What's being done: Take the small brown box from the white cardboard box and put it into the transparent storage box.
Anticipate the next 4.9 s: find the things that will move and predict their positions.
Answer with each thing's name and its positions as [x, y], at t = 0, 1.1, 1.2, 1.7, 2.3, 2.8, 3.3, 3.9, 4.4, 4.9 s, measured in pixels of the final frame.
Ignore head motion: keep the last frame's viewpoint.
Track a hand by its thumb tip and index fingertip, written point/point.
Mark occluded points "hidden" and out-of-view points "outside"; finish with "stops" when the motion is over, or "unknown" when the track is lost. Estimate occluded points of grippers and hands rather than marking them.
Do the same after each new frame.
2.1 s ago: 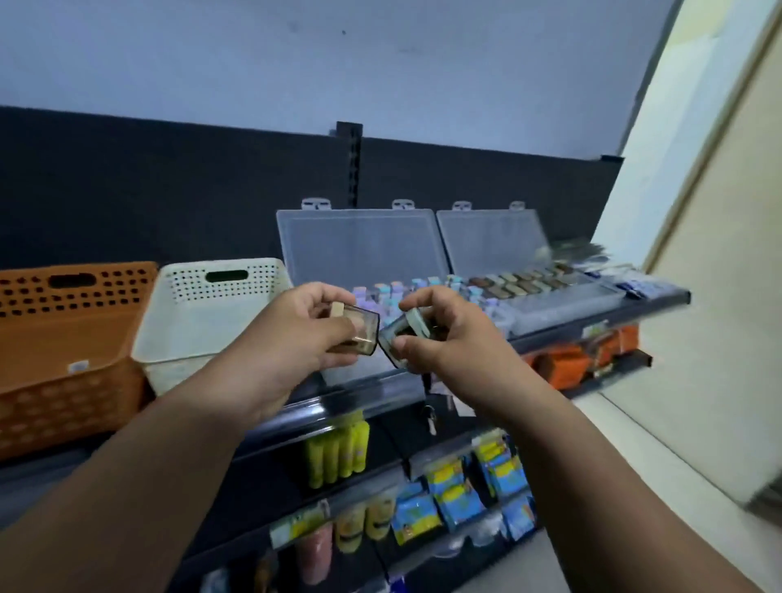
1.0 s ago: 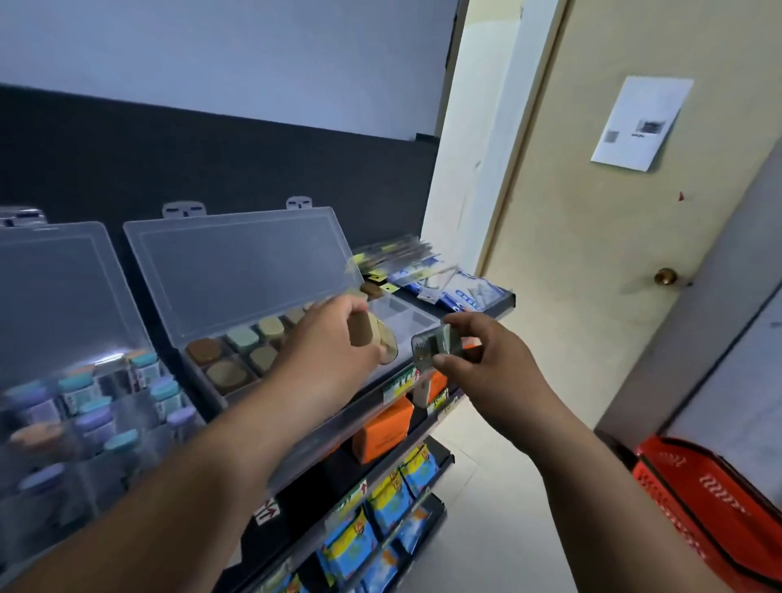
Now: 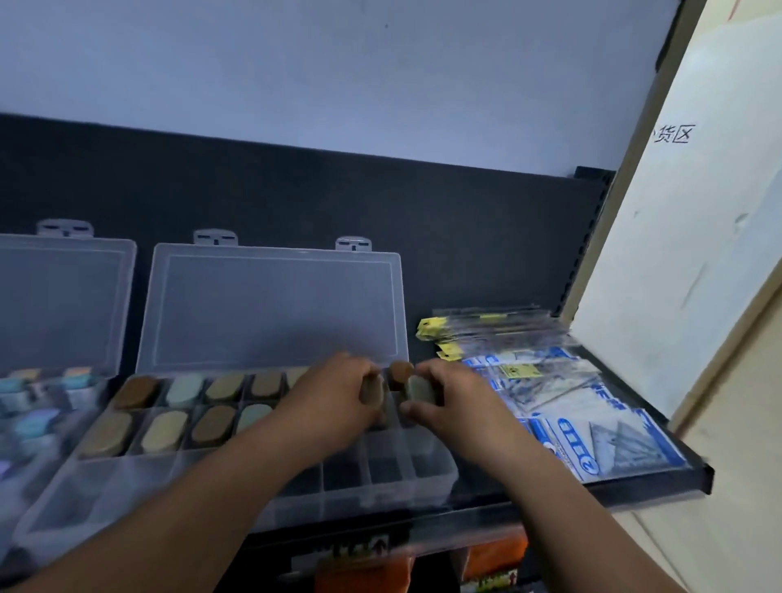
small box with beige lid: [373, 394] [386, 403] stops
left hand: [384, 405]/[387, 391] [216, 392]/[182, 318] [126, 411]/[86, 328] unknown
right hand: [399, 405]/[405, 374] [250, 408]/[270, 331] [166, 424]/[196, 335] outside unknown

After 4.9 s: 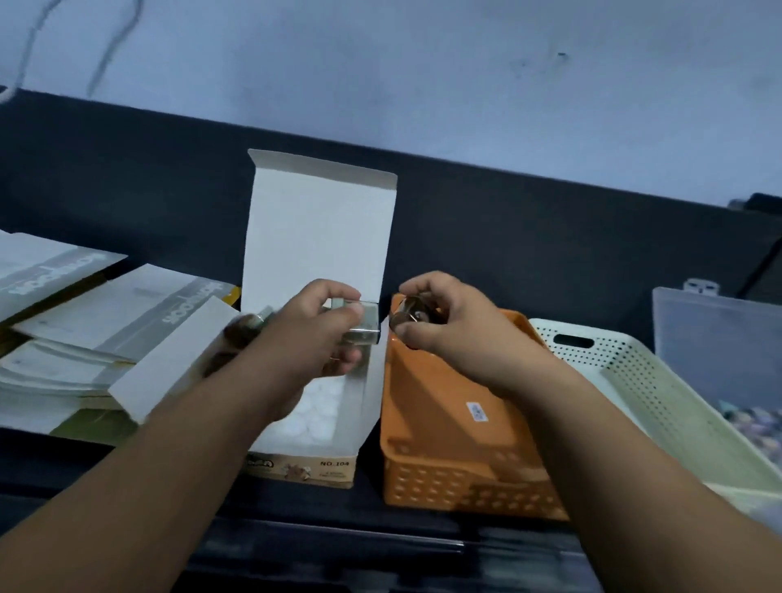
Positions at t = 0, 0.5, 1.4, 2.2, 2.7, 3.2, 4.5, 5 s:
small box with green lid: [358, 323] [690, 408] outside outside outside outside hidden hidden
small box with light brown lid: [413, 314] [739, 430] outside outside outside hidden hidden hidden
left hand: [360, 303]/[367, 296] [686, 428]/[677, 381] outside outside outside outside outside/[507, 555] [329, 434]/[260, 359]
right hand: [394, 322]/[396, 287] [748, 413]/[724, 389] outside outside outside outside [677, 579]/[601, 422] [402, 387]/[371, 324]

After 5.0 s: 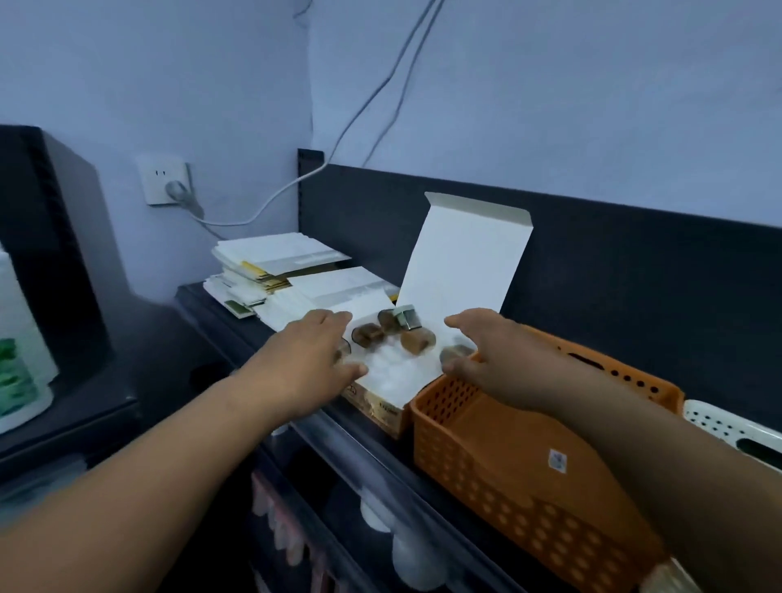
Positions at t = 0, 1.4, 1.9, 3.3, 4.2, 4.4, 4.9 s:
small box with dark brown lid: [418, 340] [415, 295] [485, 326] hidden hidden hidden hidden
small box with tan lid: [456, 357] [452, 313] [532, 345] hidden hidden hidden hidden
left hand: [371, 360]/[355, 303] [422, 294]/[429, 309] [491, 289]/[507, 312] unknown
right hand: [438, 359]/[441, 312] [445, 313]/[450, 297] [534, 341]/[542, 310] unknown

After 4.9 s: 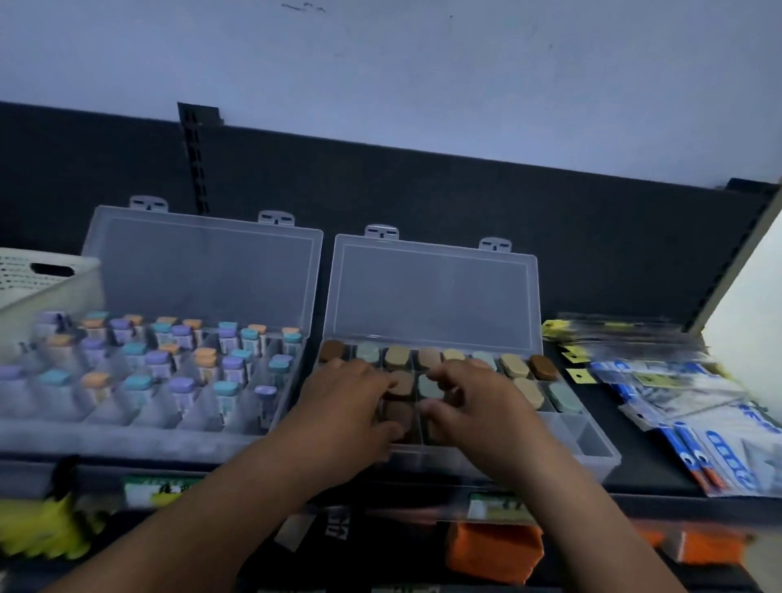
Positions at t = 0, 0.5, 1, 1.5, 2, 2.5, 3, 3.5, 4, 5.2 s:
left hand: [407, 417]/[403, 376] [197, 364]/[156, 280] outside outside outside outside outside outside outside outside
right hand: [416, 397]/[420, 368] [229, 375]/[254, 303] outside outside outside outside outside outside outside outside

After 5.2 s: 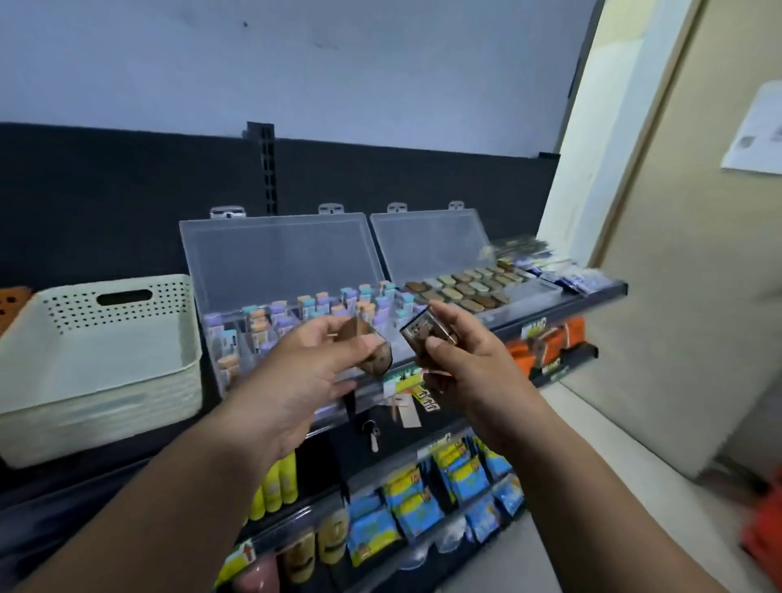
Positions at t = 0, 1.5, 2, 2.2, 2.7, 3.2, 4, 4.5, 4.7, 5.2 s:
small box with light brown lid: [367, 346] [527, 268] [516, 285] [519, 288] hidden hidden hidden hidden hidden hidden
small box with dark brown lid: [429, 335] [533, 275] [524, 287] [526, 288] hidden hidden hidden hidden hidden hidden
left hand: [375, 337]/[372, 321] [535, 281]/[524, 267] [523, 295]/[508, 286] [522, 291]/[505, 281] [484, 263]/[448, 228] [395, 301]/[345, 253] outside outside outside outside
right hand: [424, 339]/[418, 305] [536, 279]/[525, 261] [526, 294]/[519, 285] [524, 286]/[516, 277] [480, 269]/[465, 237] [406, 302]/[380, 256] outside outside outside outside

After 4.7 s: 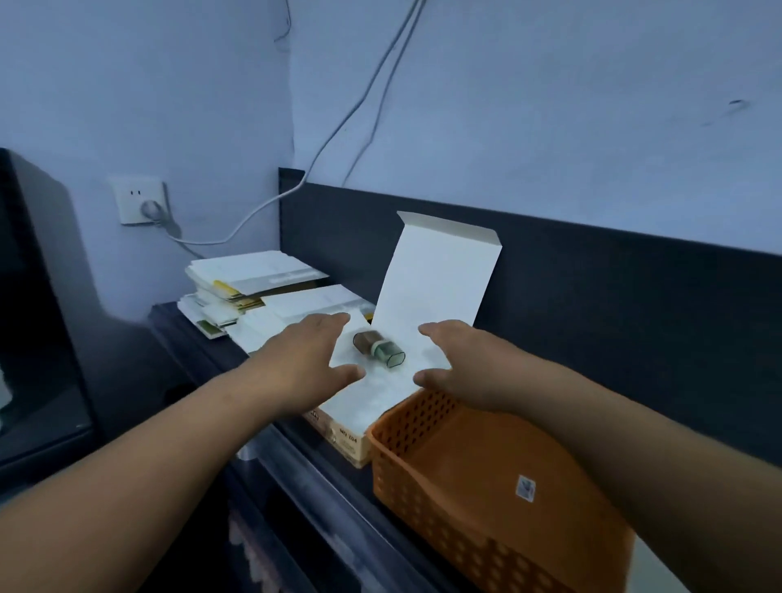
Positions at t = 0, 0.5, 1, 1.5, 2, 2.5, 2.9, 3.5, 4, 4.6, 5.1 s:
small box with dark brown lid: [368, 342] [371, 338] [379, 341] [412, 296] [545, 360] hidden hidden hidden hidden hidden hidden
small box with green lid: [387, 353] [382, 341] [385, 343] [430, 316] [620, 410] hidden hidden hidden hidden hidden hidden
left hand: [367, 364]/[352, 304] [363, 339]/[377, 337] [371, 336]/[378, 337] [418, 291]/[430, 287] [568, 349]/[585, 336] unknown
right hand: [410, 372]/[417, 319] [381, 350]/[390, 340] [386, 346]/[387, 346] [425, 325]/[428, 317] [609, 414]/[612, 376] unknown

